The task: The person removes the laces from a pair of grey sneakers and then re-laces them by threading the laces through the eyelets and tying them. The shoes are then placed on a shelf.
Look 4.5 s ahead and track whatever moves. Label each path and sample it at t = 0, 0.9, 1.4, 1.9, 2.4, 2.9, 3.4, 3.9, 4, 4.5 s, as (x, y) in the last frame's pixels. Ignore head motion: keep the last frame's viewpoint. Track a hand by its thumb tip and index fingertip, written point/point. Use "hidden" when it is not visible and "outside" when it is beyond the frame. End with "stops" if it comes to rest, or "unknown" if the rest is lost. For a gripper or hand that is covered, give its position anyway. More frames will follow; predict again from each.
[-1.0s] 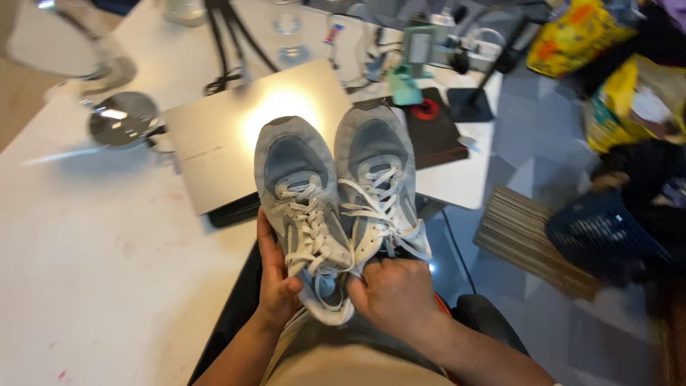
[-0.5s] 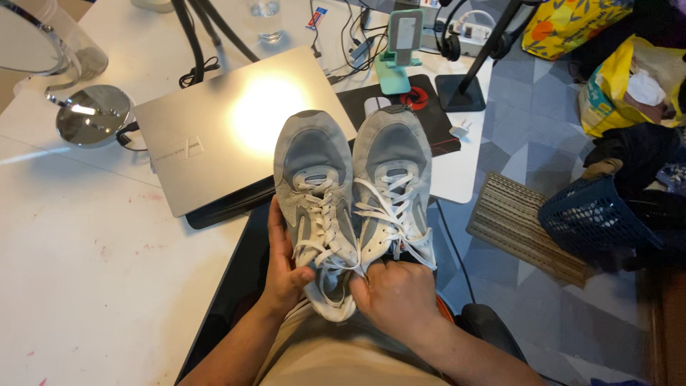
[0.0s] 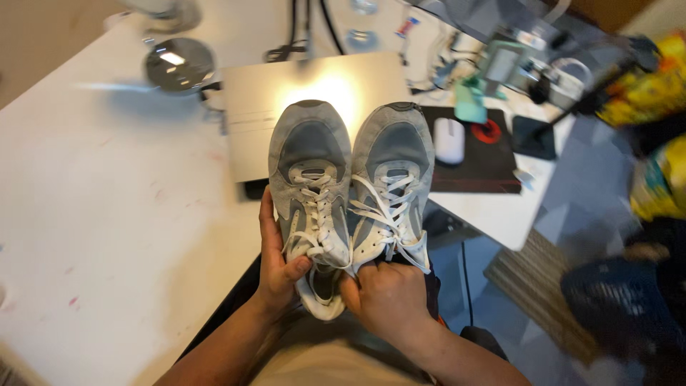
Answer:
pair of grey sneakers: (350, 197) (150, 277) (152, 279) (264, 213) (442, 210) (588, 165) outside outside outside outside
left hand: (303, 262)/(271, 187) (112, 371)/(68, 324) (111, 376)/(73, 323) (213, 288)/(184, 222) (398, 259)/(369, 182) (575, 217)/(500, 124) outside/(641, 140) outside outside outside
right hand: (342, 279)/(366, 288) (189, 343)/(216, 331) (192, 344)/(216, 332) (277, 293)/(304, 295) (428, 285)/(450, 301) (553, 264)/(587, 284) outside outside outside outside

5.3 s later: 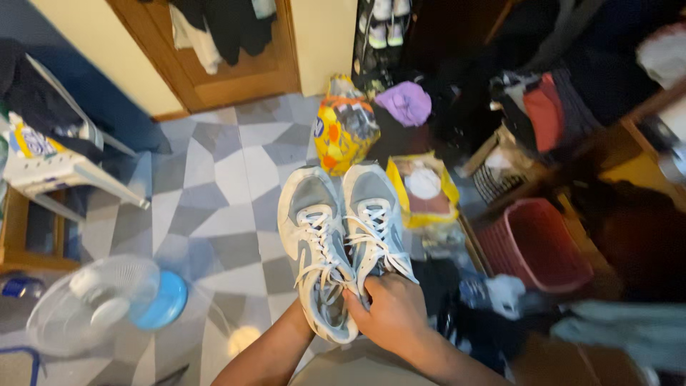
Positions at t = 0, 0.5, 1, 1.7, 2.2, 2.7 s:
pair of grey sneakers: (342, 241) (336, 136) (346, 104) (440, 24) (448, 13) (459, 8)
left hand: (331, 236)/(375, 243) (328, 143)/(364, 144) (334, 104)/(365, 108) (322, 147)/(328, 150) (363, 146)/(361, 149) (383, 183)/(382, 182)
right hand: (347, 294)/(369, 300) (349, 166)/(366, 170) (353, 118)/(357, 118) (446, 25)/(452, 26) (451, 2)/(458, 3) (473, 5)/(474, 2)

